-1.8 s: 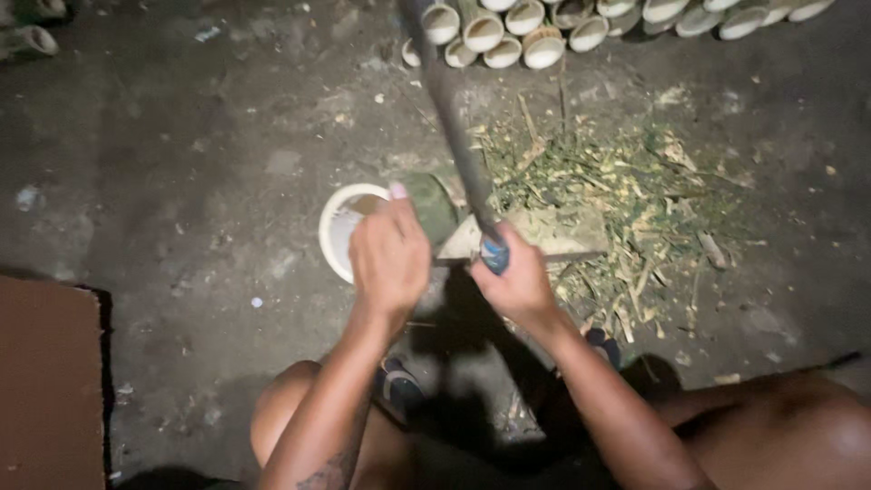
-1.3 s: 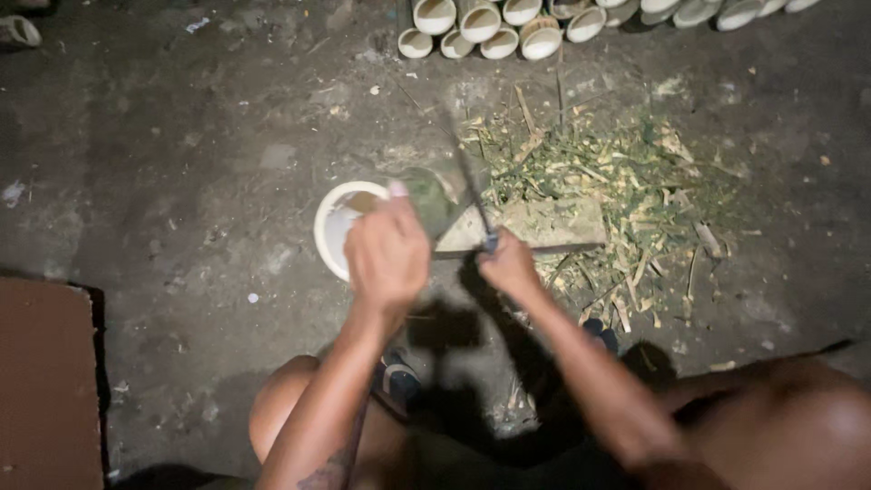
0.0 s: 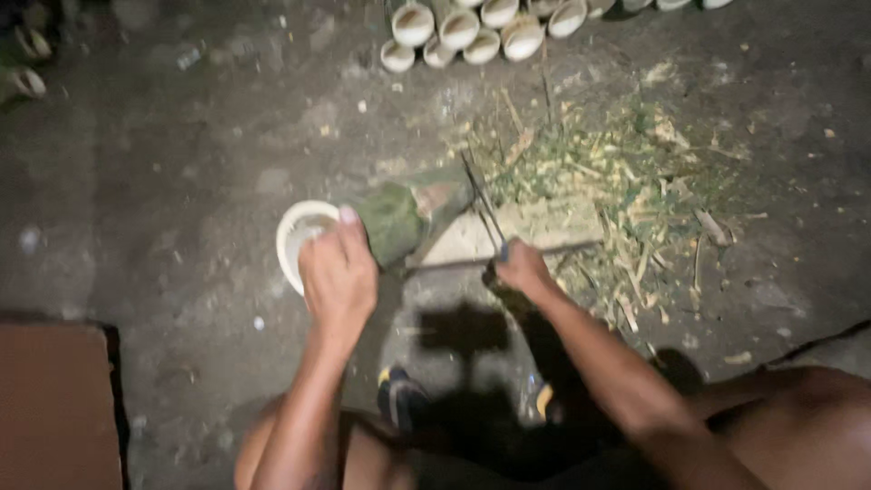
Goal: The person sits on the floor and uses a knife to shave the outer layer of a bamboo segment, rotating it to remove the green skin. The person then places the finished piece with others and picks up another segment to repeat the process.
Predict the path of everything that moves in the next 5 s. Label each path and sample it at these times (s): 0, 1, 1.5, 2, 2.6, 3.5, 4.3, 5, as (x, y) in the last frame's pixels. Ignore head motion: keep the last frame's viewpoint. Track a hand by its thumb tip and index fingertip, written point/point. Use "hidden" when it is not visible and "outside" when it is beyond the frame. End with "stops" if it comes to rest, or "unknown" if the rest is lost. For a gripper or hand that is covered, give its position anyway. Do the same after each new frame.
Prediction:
green bamboo segment: (384, 223) (383, 219) (381, 219) (376, 221) (364, 219) (370, 227) stops
machete with blue handle: (482, 204) (437, 178) (394, 170) (428, 174) (384, 129) (357, 206) (407, 183) (410, 221)
left hand: (352, 214)/(362, 250) (377, 242)/(377, 271) (368, 234)/(375, 260) (368, 235)/(376, 260) (365, 235)/(373, 260) (352, 238)/(366, 265) (340, 233)/(356, 261) (329, 226)/(346, 258)
right hand: (491, 270)/(500, 255) (459, 271)/(465, 257) (448, 269)/(454, 253) (463, 277)/(469, 264) (437, 262)/(443, 249) (437, 286)/(441, 264) (441, 261)/(447, 239) (449, 280)/(451, 264)

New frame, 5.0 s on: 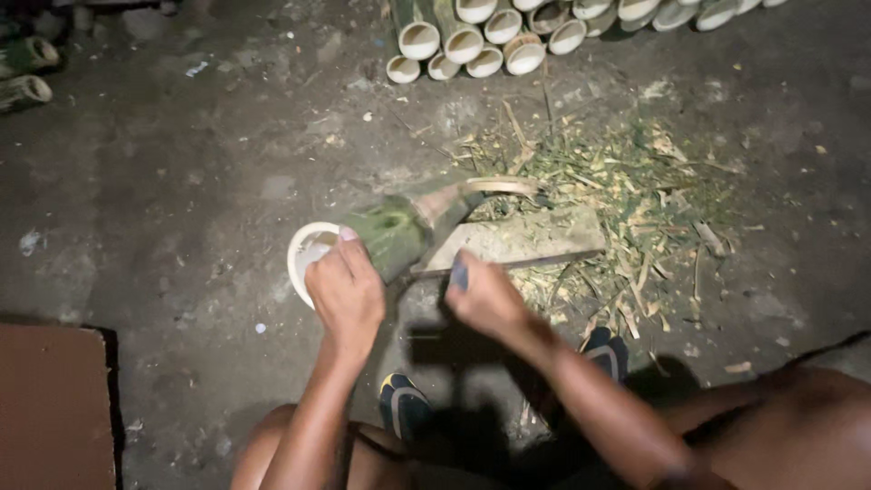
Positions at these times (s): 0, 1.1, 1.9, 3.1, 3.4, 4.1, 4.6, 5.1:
green bamboo segment: (389, 231) (398, 246) (394, 242) (411, 229) (410, 239) (413, 248) (406, 238) (405, 240)
machete with blue handle: (425, 229) (509, 219) (498, 236) (422, 245) (425, 263) (445, 223) (445, 219) (424, 253)
left hand: (350, 230)/(365, 261) (331, 238)/(341, 265) (356, 232)/(360, 265) (382, 259)/(388, 278) (383, 255)/(392, 275) (382, 254)/(388, 274) (380, 243)/(383, 272) (375, 244)/(386, 275)
right hand: (462, 286)/(464, 271) (515, 257)/(525, 248) (509, 284)/(523, 277) (463, 284)/(472, 269) (458, 297)/(461, 281) (466, 280)/(473, 265) (481, 286)/(480, 271) (454, 301)/(459, 279)

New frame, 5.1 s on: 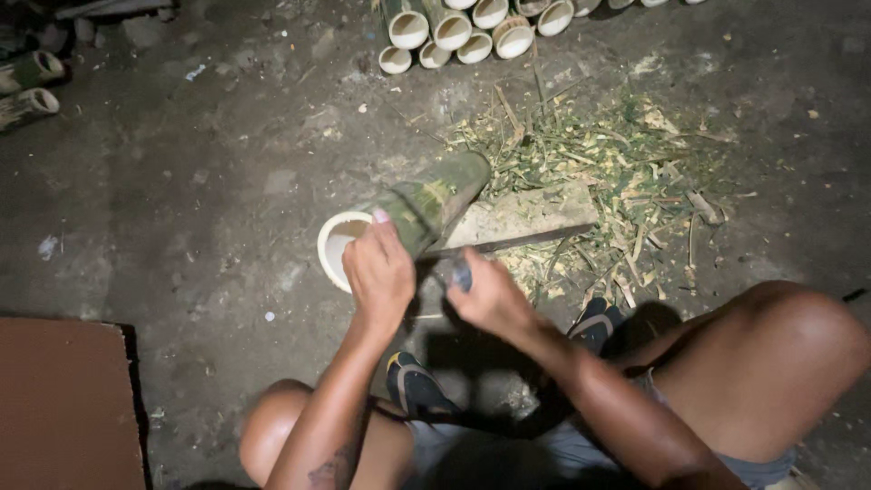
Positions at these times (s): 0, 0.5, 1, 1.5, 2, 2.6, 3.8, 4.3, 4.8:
green bamboo segment: (408, 215) (403, 221) (406, 210) (426, 195) (424, 198) (410, 199) (424, 206) stops
machete with blue handle: (429, 234) (448, 205) (494, 221) (457, 206) (463, 162) (415, 218) (429, 205) (431, 232) (439, 228)
left hand: (382, 218)/(394, 249) (378, 217)/(390, 248) (403, 236)/(380, 250) (428, 226)/(419, 246) (424, 228)/(415, 250) (423, 228)/(409, 245) (409, 221)/(412, 244) (405, 220)/(412, 243) (402, 216)/(406, 236)
right hand: (459, 277)/(464, 257) (472, 274)/(480, 263) (508, 283)/(524, 266) (473, 245)/(480, 234) (487, 238)/(496, 229) (466, 269)/(470, 241) (482, 265)/(483, 241) (477, 275)/(479, 250) (474, 267)/(476, 243)

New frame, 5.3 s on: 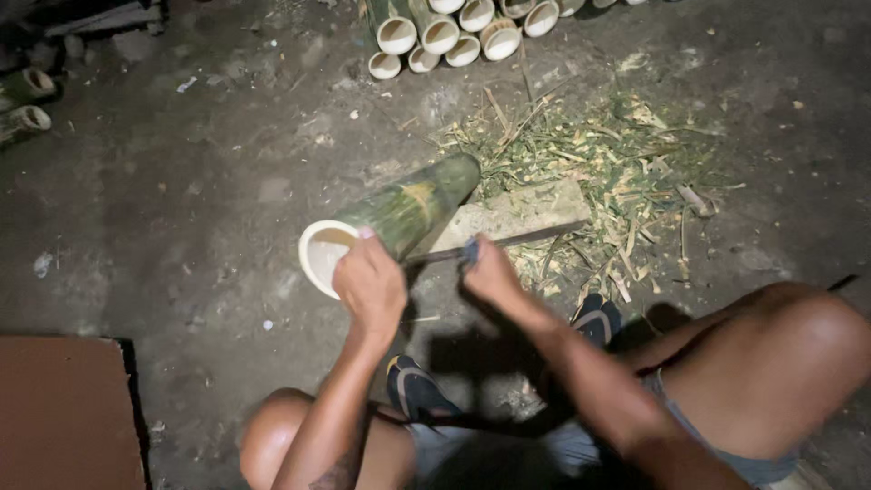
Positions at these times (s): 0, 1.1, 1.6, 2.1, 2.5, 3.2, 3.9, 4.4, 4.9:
green bamboo segment: (392, 218) (398, 220) (403, 220) (393, 218) (389, 219) (382, 225) (383, 234) (402, 229) (403, 226)
machete with blue handle: (438, 215) (434, 203) (444, 185) (422, 231) (444, 195) (422, 232) (480, 243) (437, 237) (378, 218)
left hand: (370, 234)/(383, 259) (400, 259)/(388, 276) (401, 257)/(391, 277) (383, 248)/(383, 267) (378, 242)/(381, 264) (378, 247)/(381, 267) (353, 232)/(344, 249) (402, 261)/(394, 275) (396, 270)/(391, 283)
right hand: (468, 276)/(472, 261) (454, 257)/(470, 241) (476, 268)/(486, 240) (467, 283)/(464, 254) (485, 259)/(488, 226) (451, 284)/(452, 259) (509, 305)/(514, 287) (478, 308)/(482, 274) (475, 304)/(471, 276)

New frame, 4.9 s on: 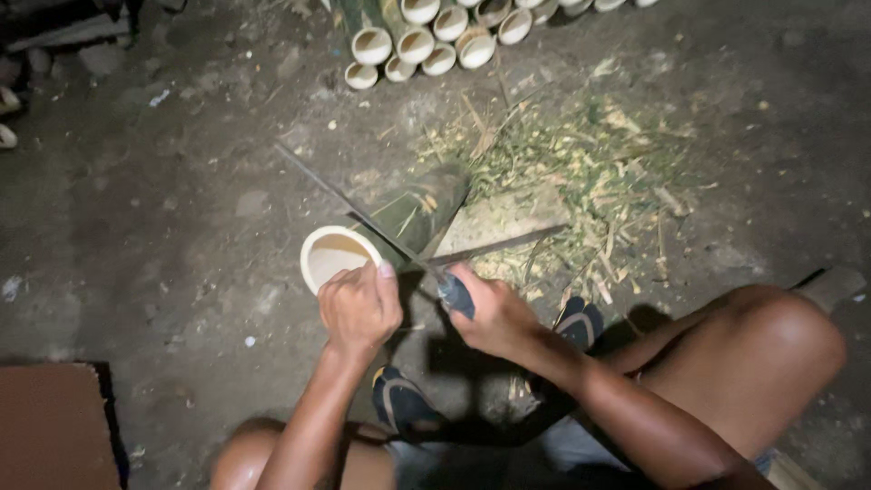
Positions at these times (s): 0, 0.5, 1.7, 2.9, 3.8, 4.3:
green bamboo segment: (389, 227) (374, 236) (373, 237) (356, 235) (369, 225) (383, 225)
machete with blue handle: (365, 220) (365, 241) (336, 238) (350, 238) (392, 247) (415, 241)
left hand: (382, 269)/(378, 282) (377, 262)/(375, 280) (346, 254)/(356, 274) (319, 244)/(336, 262) (376, 257)/(369, 273) (380, 269)/(374, 285)
right hand: (458, 302)/(454, 276) (452, 308)/(451, 276) (442, 302)/(435, 270) (430, 295)/(422, 270) (448, 302)/(442, 271) (452, 288)/(448, 256)

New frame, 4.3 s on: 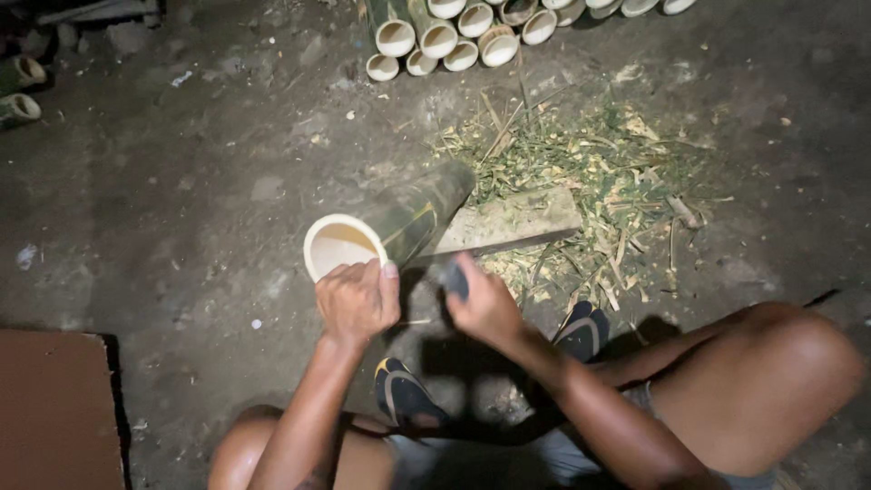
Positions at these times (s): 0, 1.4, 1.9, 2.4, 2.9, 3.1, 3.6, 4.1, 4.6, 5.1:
green bamboo segment: (392, 220) (377, 240) (369, 241) (365, 230) (386, 237) (388, 232) (399, 245) (386, 238) stops
machete with blue handle: (422, 240) (403, 208) (410, 233) (464, 223) (419, 254) (420, 229) (383, 273) (418, 220) (416, 238) (420, 249)
left hand: (385, 264)/(377, 281) (358, 255)/(363, 269) (354, 251)/(357, 269) (327, 223)/(328, 244) (392, 278)/(381, 290) (394, 280)/(382, 292) (383, 278)/(377, 290) stops
right hand: (454, 291)/(453, 259) (441, 290)/(441, 263) (448, 292)/(447, 266) (497, 279)/(497, 259) (457, 298)/(453, 262) (456, 292)/(455, 270) (435, 320)/(424, 283) (465, 295)/(466, 273) (469, 293)/(460, 266) (464, 307)/(459, 279)

